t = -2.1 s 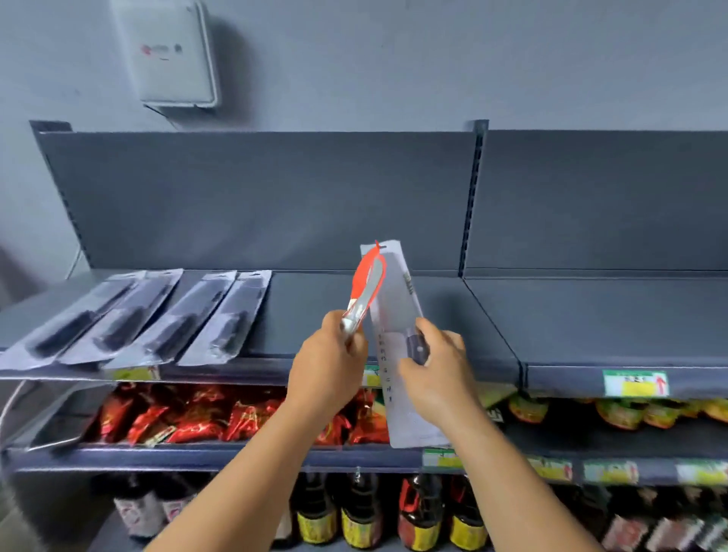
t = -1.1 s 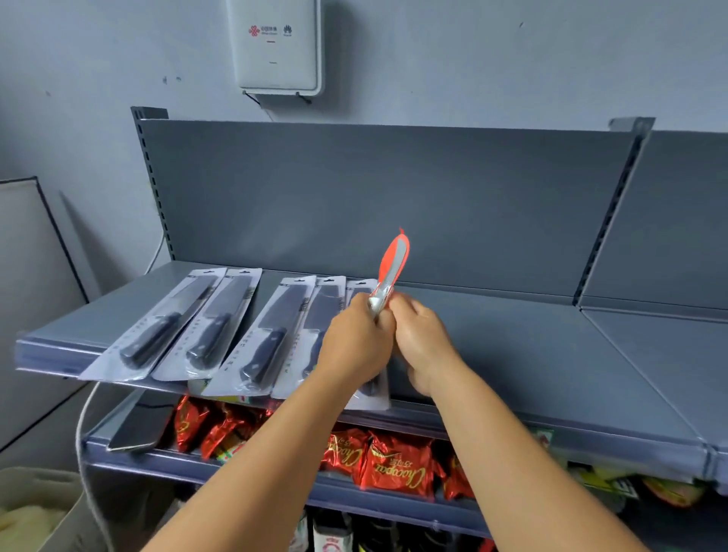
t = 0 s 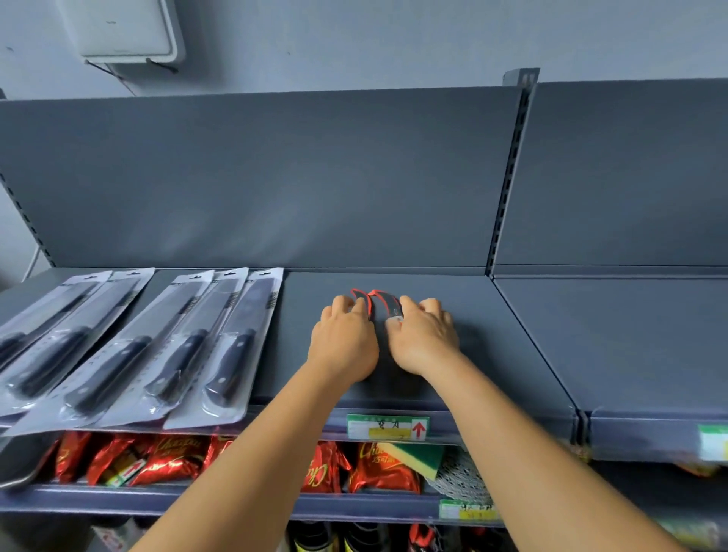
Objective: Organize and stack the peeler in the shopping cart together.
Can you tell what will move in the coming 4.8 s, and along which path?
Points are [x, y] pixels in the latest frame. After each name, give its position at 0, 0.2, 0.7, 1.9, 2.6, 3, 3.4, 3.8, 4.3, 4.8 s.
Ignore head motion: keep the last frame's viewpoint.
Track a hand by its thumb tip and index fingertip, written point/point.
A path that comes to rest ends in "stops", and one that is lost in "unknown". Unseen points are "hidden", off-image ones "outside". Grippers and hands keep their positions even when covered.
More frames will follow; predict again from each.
orange-handled curved peeling knife: [357, 313] [360, 328] stops
orange-handled curved peeling knife: [394, 316] [398, 331] stops
left hand: [363, 319]/[362, 307] [386, 335]/[386, 301] outside unknown
right hand: [392, 313]/[402, 304] [412, 318]/[429, 289] outside unknown

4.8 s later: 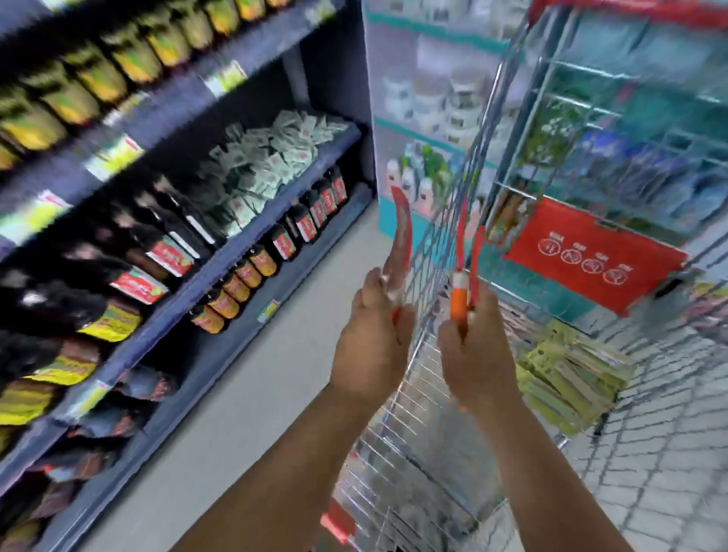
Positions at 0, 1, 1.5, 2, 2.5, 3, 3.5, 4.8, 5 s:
pair of orange-handled curved peeling knives: [396, 279] hidden outside outside outside outside hidden hidden hidden
pair of orange-handled curved peeling knives: [465, 281] outside outside outside outside outside hidden hidden hidden
right hand: [449, 319]/[461, 280] outside outside outside outside outside [124, 477]/[182, 424] [502, 347]/[531, 334] [503, 334]/[527, 316]

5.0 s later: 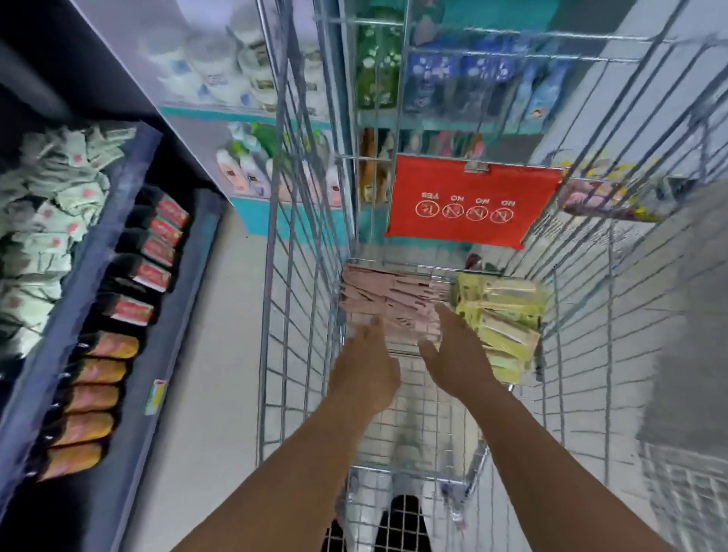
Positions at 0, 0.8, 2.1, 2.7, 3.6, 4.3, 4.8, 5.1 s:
pair of pink sheathed peeling knives: hidden [375, 312] [363, 335] [379, 317] hidden hidden hidden hidden
pair of pink sheathed peeling knives: hidden [386, 297] [387, 311] [426, 315] hidden hidden hidden hidden
left hand: [391, 351]/[377, 306] [384, 318]/[384, 320] [377, 358]/[386, 360] [371, 358]/[384, 346] unknown
right hand: [422, 339]/[436, 301] [391, 311]/[381, 297] [381, 347]/[380, 334] [430, 346]/[429, 349] unknown

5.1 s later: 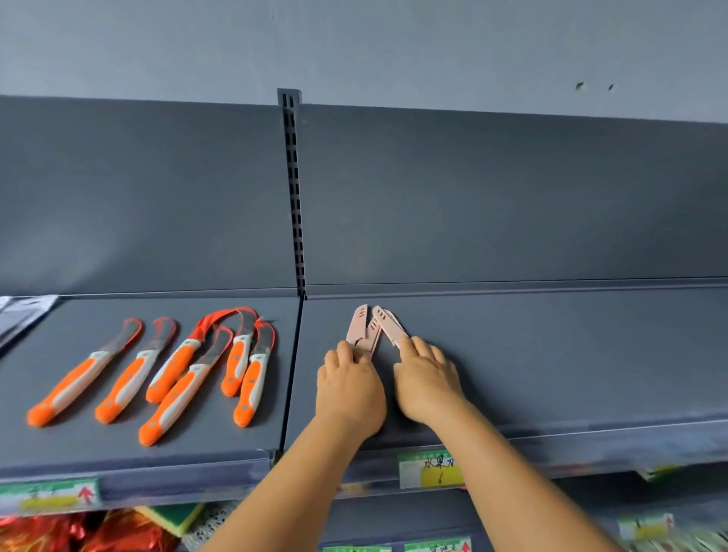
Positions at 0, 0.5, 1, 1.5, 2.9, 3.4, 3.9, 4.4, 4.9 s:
left hand: [368, 371]/[365, 349] [420, 380]/[414, 344] outside unknown
right hand: [398, 358]/[401, 334] [444, 369]/[460, 330] outside unknown

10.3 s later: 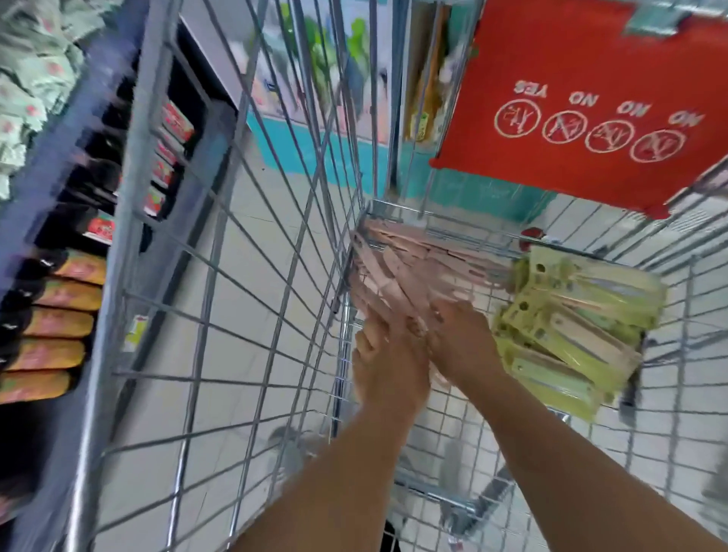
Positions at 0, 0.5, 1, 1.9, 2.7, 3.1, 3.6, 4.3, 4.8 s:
pink sheathed peeling knives, small bunch: [373, 305] [363, 304] [358, 313] hidden hidden hidden hidden hidden hidden
pair of pink sheathed peeling knives: [412, 287] [388, 280] [405, 287] hidden hidden hidden hidden hidden hidden
left hand: [418, 333]/[389, 299] [377, 345]/[355, 324] [363, 374]/[357, 328] unknown
right hand: [430, 329]/[424, 302] [392, 309]/[407, 301] [429, 319]/[433, 326] unknown

